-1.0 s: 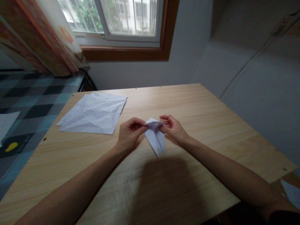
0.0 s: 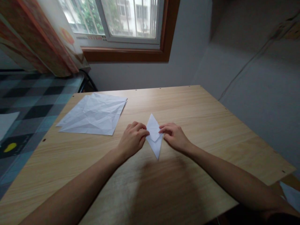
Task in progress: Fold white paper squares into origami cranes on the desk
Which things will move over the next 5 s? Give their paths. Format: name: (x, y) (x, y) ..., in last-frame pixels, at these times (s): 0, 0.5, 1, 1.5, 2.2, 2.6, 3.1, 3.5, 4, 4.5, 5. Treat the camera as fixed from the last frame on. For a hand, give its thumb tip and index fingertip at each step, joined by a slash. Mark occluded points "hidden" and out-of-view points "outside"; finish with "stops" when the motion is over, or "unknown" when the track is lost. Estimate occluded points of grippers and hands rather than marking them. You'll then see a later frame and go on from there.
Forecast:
left hand: (146, 134)/(149, 136) (148, 134)/(147, 127) (154, 142)/(151, 137) (150, 139)/(154, 140) (152, 138)/(155, 137) (155, 143)/(157, 139) (156, 143)/(156, 141) (154, 140)/(156, 138) (154, 140)/(153, 126) (155, 141)/(150, 136) (154, 137)/(152, 129)
right hand: (165, 133)/(159, 133) (161, 131)/(158, 128) (162, 142)/(157, 140) (156, 144)/(156, 144) (160, 137)/(159, 135) (160, 131)/(158, 128) (162, 133)/(158, 133) (160, 135)/(156, 128) (158, 136)/(156, 136) (157, 140)/(154, 128) (158, 135)/(156, 136)

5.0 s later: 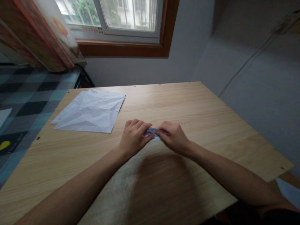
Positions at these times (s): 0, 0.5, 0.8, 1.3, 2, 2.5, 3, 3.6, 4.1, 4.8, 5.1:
white paper origami crane: (154, 133) (155, 132) (154, 131) (157, 130) (154, 131) (152, 130) (150, 127) (151, 124) (154, 124) (152, 125) (151, 123)
left hand: (153, 135)/(151, 127) (153, 139)/(152, 139) (152, 134)/(149, 137) (151, 137)/(155, 136) (152, 135)/(154, 137) (149, 130)/(147, 124) (150, 126)/(137, 123) (151, 128)/(144, 122) (152, 129)/(145, 125) (150, 128)/(144, 127) (152, 128)/(150, 132)
right hand: (157, 133)/(155, 134) (158, 138)/(158, 139) (158, 133)/(160, 136) (158, 128)/(154, 125) (158, 130)/(155, 127) (152, 130)/(155, 127) (151, 130)/(156, 125) (154, 126)/(158, 126) (154, 127)/(159, 124) (153, 128)/(156, 127) (154, 127)/(157, 127)

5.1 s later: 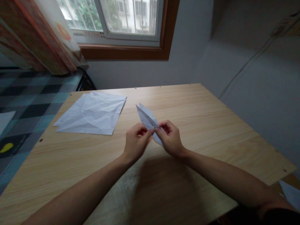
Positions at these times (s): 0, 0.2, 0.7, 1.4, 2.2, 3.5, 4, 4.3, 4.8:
white paper origami crane: (152, 125) (149, 125) (145, 126) (146, 129) (150, 132) (153, 132) (151, 132) (151, 132) (154, 122)
left hand: (153, 130)/(151, 134) (153, 130)/(154, 133) (152, 131)/(152, 130) (153, 131)/(154, 129) (150, 128)/(140, 128) (151, 130)/(150, 128) (150, 128)/(148, 126) (148, 129)/(149, 127) (153, 132)/(150, 131)
right hand: (155, 129)/(158, 129) (158, 131)/(153, 131) (155, 134)/(152, 132) (158, 129)/(154, 128) (156, 133)/(152, 128) (153, 132)/(158, 126) (157, 131)/(154, 128) (154, 135)/(152, 129) (154, 131)/(157, 131)

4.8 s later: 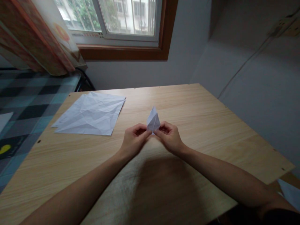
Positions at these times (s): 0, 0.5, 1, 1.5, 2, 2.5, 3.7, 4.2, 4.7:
white paper origami crane: (153, 122) (153, 125) (154, 126) (152, 126) (154, 136) (154, 135) (152, 133) (154, 135) (155, 133)
left hand: (152, 132)/(150, 132) (151, 131)/(147, 130) (155, 135)/(154, 133) (153, 133)/(149, 127) (155, 135)/(154, 137) (154, 133)/(152, 137) (156, 138)/(151, 137) (154, 138)/(156, 141) (151, 137)/(150, 140)
right hand: (153, 131)/(157, 131) (151, 134)/(155, 129) (148, 143)/(156, 134) (151, 135)/(158, 132) (160, 132)/(162, 123) (159, 131)/(162, 130) (156, 138)/(157, 136) (156, 138)/(157, 134) (159, 131)/(160, 134)

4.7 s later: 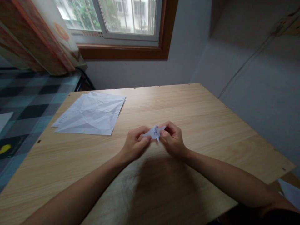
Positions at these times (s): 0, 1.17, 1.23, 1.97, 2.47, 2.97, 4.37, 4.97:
white paper origami crane: (155, 133) (155, 121) (157, 120) (179, 102) stops
creased white paper square: (94, 114) (94, 114) (94, 114) (94, 114) (91, 115) (126, 128) (151, 130) (151, 128)
left hand: (151, 136)/(150, 139) (137, 123)/(132, 121) (138, 123)/(132, 121) (144, 133)/(140, 119) (107, 135)/(109, 126) (143, 140)/(144, 137) (131, 135)/(129, 122) (150, 138)/(151, 124)
right hand: (159, 131)/(160, 134) (175, 117)/(177, 116) (176, 116)/(177, 115) (187, 110)/(193, 103) (189, 110)/(199, 100) (159, 138)/(158, 122) (170, 126)/(176, 117) (153, 145)/(152, 123)

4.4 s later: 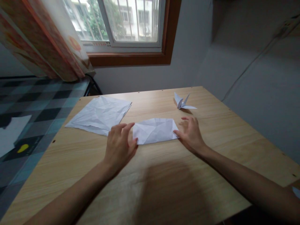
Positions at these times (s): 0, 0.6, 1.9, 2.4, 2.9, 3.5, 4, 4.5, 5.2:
creased white paper square: (155, 131) (155, 130) (146, 128) (143, 130) (144, 131) (153, 133) (152, 134) (152, 133) (154, 128)
left hand: (136, 137)/(134, 124) (154, 139)/(155, 126) (148, 139)/(150, 136) (151, 146)/(156, 133) (153, 144)/(152, 137) (148, 130)/(144, 125) (146, 137)/(150, 128) (149, 140)/(152, 128) (150, 136)/(152, 136)
right hand: (174, 129)/(179, 119) (157, 147)/(156, 125) (167, 133)/(164, 131) (169, 139)/(162, 139) (169, 136)/(169, 139) (164, 144)/(157, 143) (165, 141)/(160, 137) (166, 138)/(159, 136) (176, 122)/(173, 117)

